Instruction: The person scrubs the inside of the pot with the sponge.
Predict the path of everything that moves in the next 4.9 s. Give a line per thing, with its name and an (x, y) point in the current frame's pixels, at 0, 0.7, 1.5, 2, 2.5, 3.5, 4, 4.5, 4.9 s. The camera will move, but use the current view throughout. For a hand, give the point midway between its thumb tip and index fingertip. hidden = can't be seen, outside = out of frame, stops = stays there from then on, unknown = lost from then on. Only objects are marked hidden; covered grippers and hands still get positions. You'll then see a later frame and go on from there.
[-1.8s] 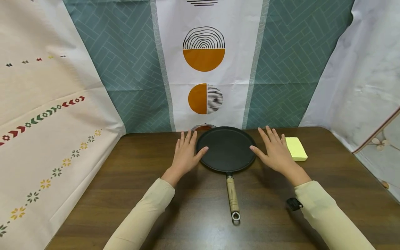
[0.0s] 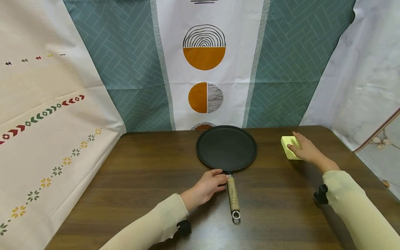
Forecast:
yellow sponge: (293, 147) (293, 147) (291, 147) (286, 144) (272, 141) (250, 134) (238, 137) (239, 141) (239, 143)
left hand: (224, 174) (227, 186) (231, 193) stops
right hand: (290, 138) (288, 144) (287, 146) (283, 143) (270, 140) (248, 134) (236, 137) (236, 142) (237, 144)

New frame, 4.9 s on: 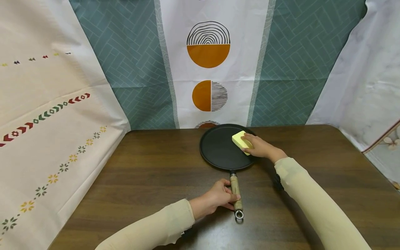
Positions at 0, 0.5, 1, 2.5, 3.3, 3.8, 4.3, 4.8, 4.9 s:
yellow sponge: (243, 142) (243, 144) (241, 148) (225, 155) (216, 154) (214, 151) (212, 146) (211, 142) (211, 141)
right hand: (241, 143) (241, 146) (239, 151) (223, 160) (215, 158) (212, 155) (209, 149) (209, 144) (209, 144)

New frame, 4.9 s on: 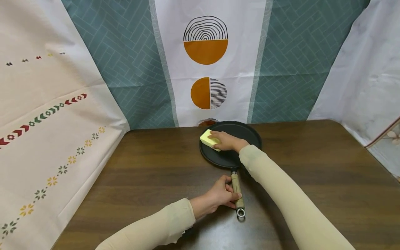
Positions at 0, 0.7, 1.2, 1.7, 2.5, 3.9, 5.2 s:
yellow sponge: (211, 140) (215, 134) (223, 132) (230, 130) (237, 131) (243, 137) (227, 133)

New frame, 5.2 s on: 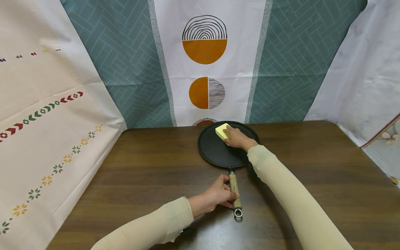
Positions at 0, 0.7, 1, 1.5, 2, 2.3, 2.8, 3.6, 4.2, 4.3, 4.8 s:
yellow sponge: (225, 133) (215, 138) (215, 142) (219, 146) (230, 139) (235, 138) (240, 140) (230, 140) (213, 143) (212, 145) (217, 148)
right hand: (222, 134) (212, 140) (212, 144) (216, 149) (228, 141) (233, 139) (237, 141) (227, 142) (210, 147) (210, 148) (215, 152)

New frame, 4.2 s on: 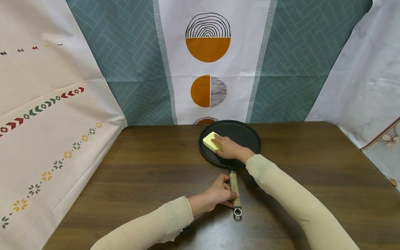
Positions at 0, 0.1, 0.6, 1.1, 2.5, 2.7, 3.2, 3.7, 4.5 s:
yellow sponge: (214, 142) (213, 143) (218, 147) (230, 143) (240, 145) (237, 147) (232, 149) (237, 143) (275, 141)
right hand: (211, 146) (211, 147) (216, 151) (227, 145) (237, 148) (235, 150) (230, 153) (235, 145) (272, 141)

